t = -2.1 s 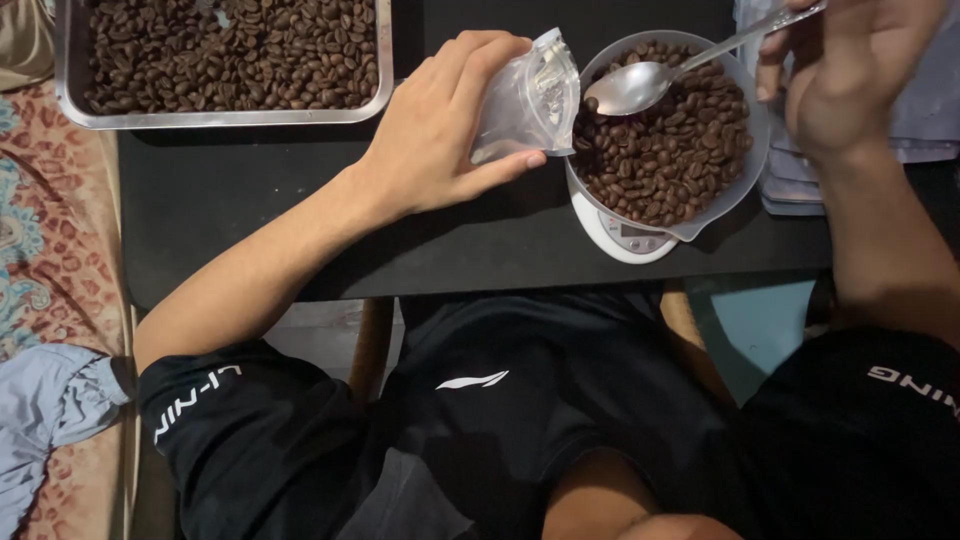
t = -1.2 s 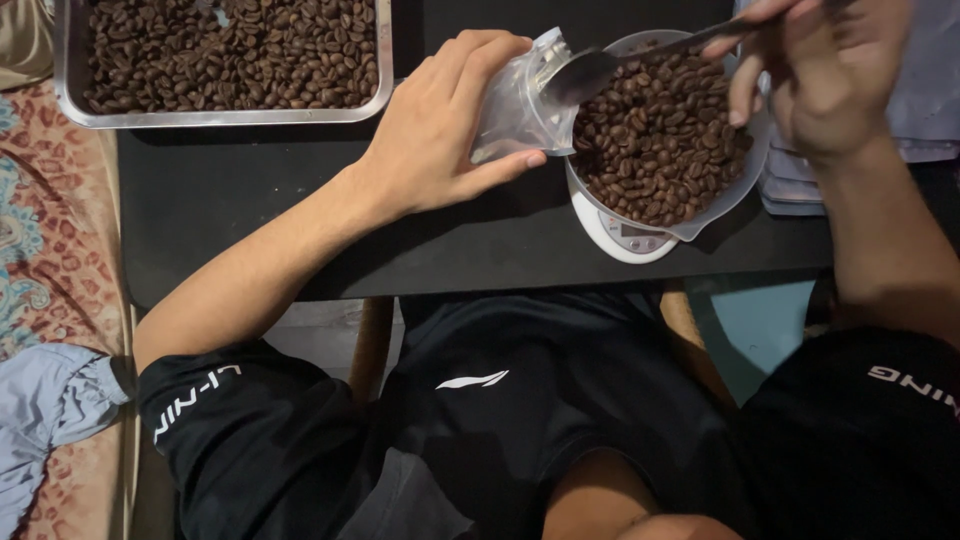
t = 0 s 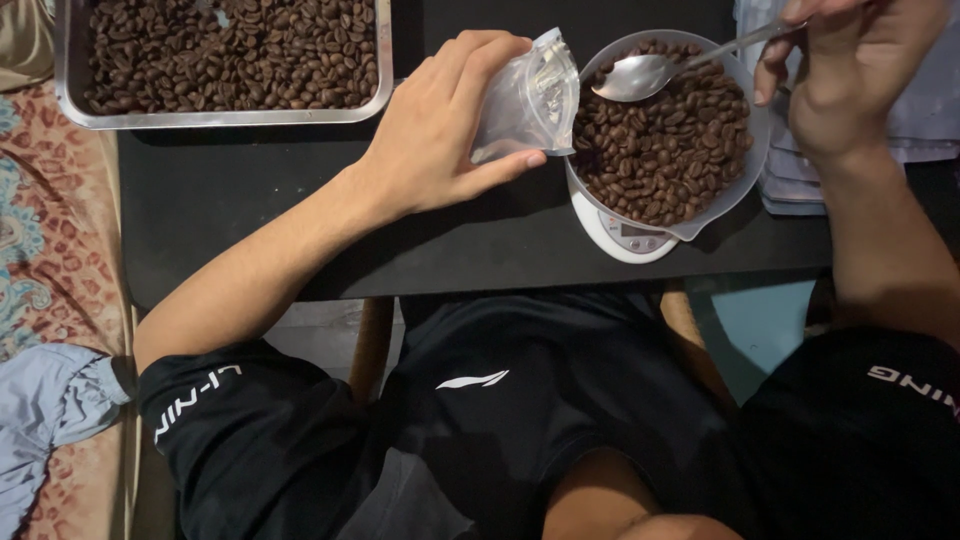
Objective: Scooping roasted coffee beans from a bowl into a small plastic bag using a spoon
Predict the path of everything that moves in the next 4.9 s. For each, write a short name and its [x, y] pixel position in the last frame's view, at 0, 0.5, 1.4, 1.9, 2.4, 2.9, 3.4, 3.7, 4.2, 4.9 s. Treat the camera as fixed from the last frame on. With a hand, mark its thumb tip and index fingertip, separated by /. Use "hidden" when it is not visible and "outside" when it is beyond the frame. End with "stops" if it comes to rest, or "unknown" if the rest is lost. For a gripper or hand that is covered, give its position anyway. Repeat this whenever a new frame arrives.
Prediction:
metal spoon: [691, 62] [698, 63] [677, 31] [687, 70] [686, 59] [686, 51] [654, 42] [704, 62] [681, 64] [693, 46]
right hand: [826, 9]/[806, 19] outside/[817, 16] [863, 2]/outside [823, 6]/[792, 17] [823, 3]/[797, 5] outside [830, 20]/[802, 17] outside/[826, 3] outside/[783, 11] outside

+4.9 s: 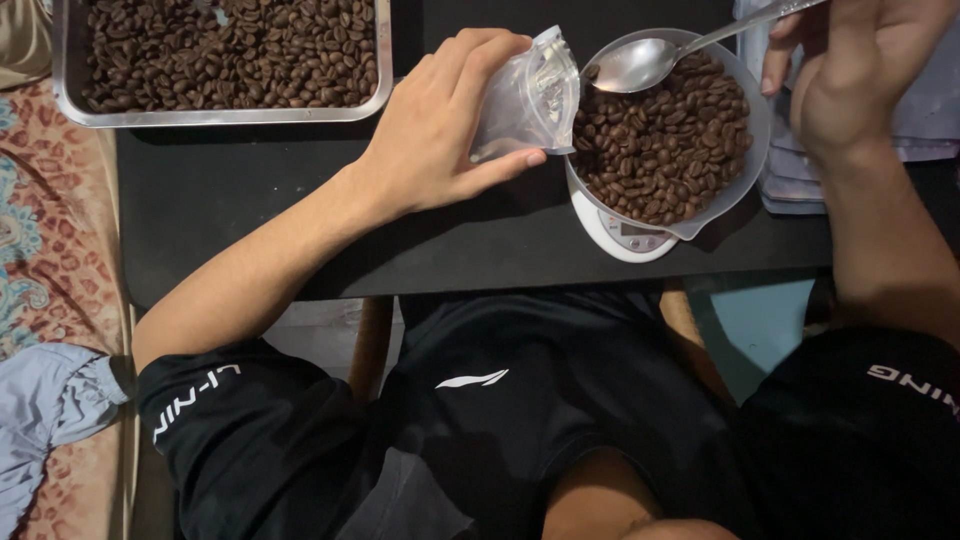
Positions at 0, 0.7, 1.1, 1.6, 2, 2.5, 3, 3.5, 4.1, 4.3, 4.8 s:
metal spoon: [693, 45] [660, 33] [733, 26] [694, 57] [681, 90] [731, 57] [703, 53] [710, 37] [714, 26] [707, 45] [690, 49]
right hand: outside [824, 3]/outside outside [822, 14]/[754, 24] [813, 31]/[749, 45] outside outside outside outside outside outside

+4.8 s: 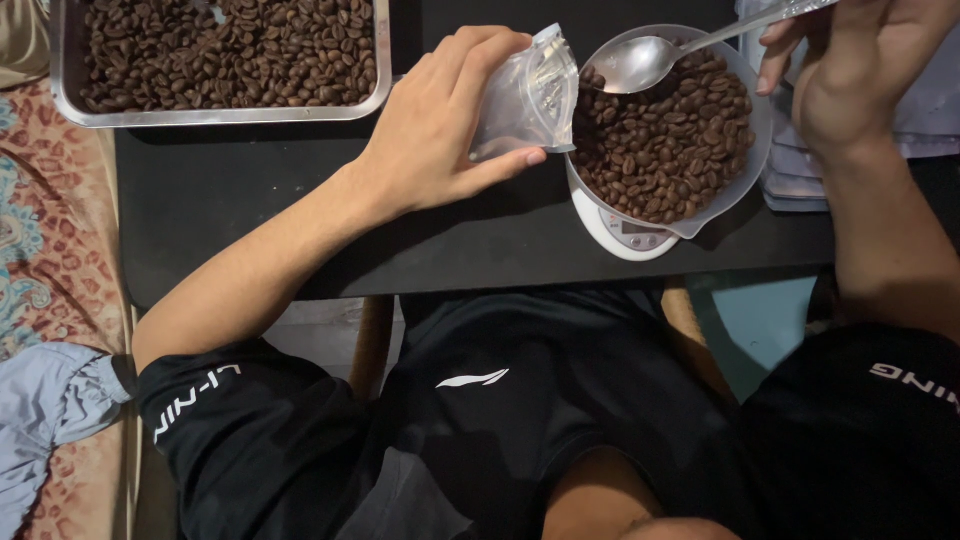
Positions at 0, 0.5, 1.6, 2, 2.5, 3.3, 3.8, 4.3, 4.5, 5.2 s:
metal spoon: [691, 46] [698, 52] [688, 71] [689, 58] [698, 50] [722, 52] [713, 52] [709, 57] [709, 63] [701, 55]
right hand: outside outside/[811, 6] [845, 5]/[807, 26] outside/[813, 11] outside/[826, 7] outside/[839, 23] outside/[828, 14] outside/[819, 18] outside/[820, 24] [863, 6]/[813, 20]

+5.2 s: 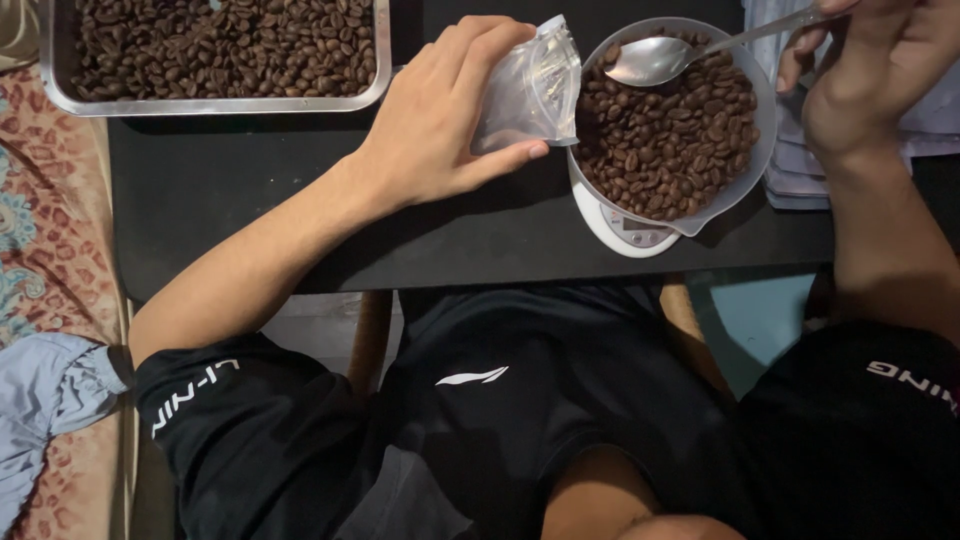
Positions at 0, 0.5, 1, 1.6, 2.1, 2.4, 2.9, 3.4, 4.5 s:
metal spoon: [708, 48] [709, 41] [677, 42] [724, 39] [718, 34] [712, 33] [673, 28] [709, 47] [708, 37]
right hand: [877, 0]/[824, 14] outside/[827, 12] [869, 29]/[810, 18] outside/[842, 27] outside/[837, 3] outside/[833, 12] [882, 3]/outside outside/[828, 21] outside/[824, 17]

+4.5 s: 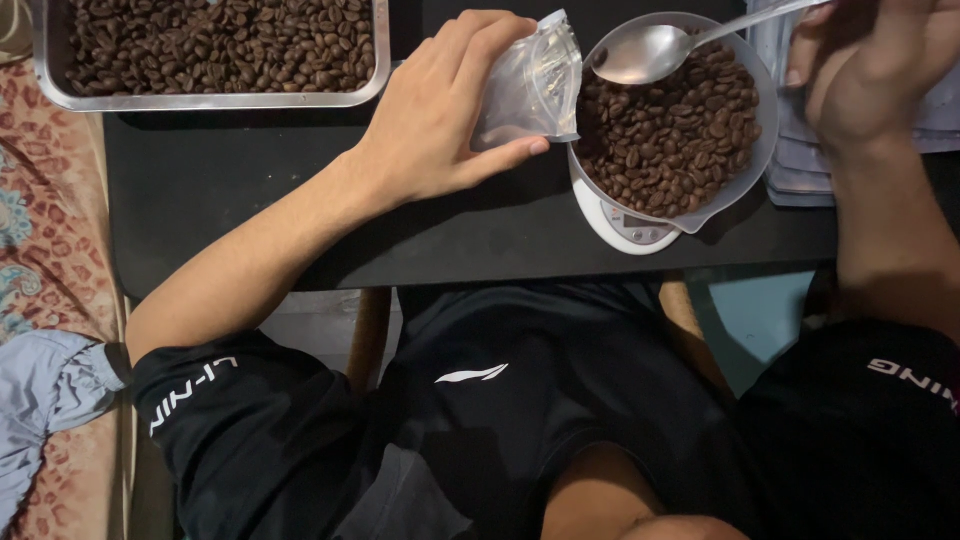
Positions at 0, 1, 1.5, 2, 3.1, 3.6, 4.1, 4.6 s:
metal spoon: [708, 35] [714, 40] [705, 36] [703, 34] [718, 45] [683, 66] [766, 27] [744, 21]
right hand: outside/[824, 14] outside/[827, 4] outside outside/[814, 3] outside/[832, 18] [814, 1]/[765, 14] outside/[869, 16] outside/[841, 17]

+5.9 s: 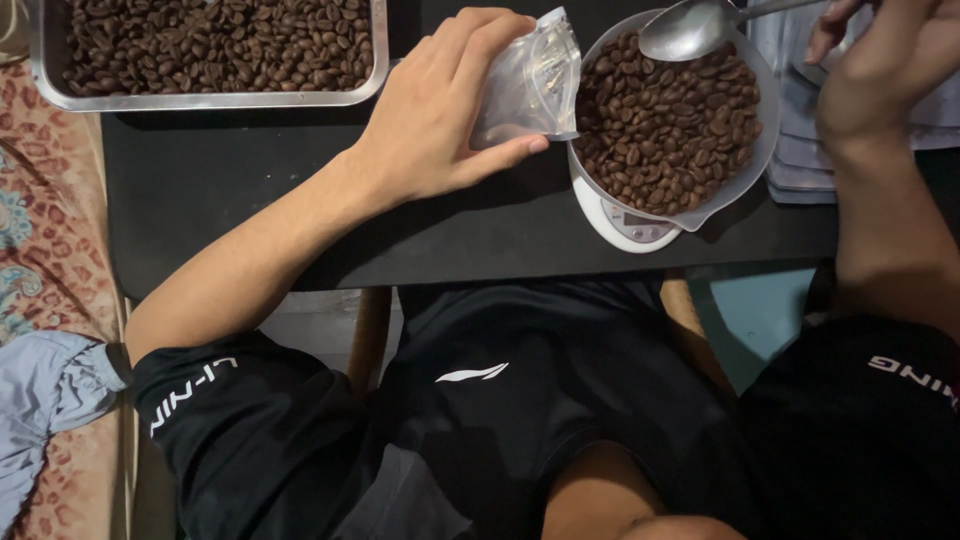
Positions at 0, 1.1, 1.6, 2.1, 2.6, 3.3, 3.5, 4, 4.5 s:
metal spoon: [744, 13] [724, 19] [727, 24] [709, 30] [691, 23] [717, 42] [716, 38] [714, 28] [677, 16]
right hand: outside/[846, 11] outside outside outside outside outside outside outside outside

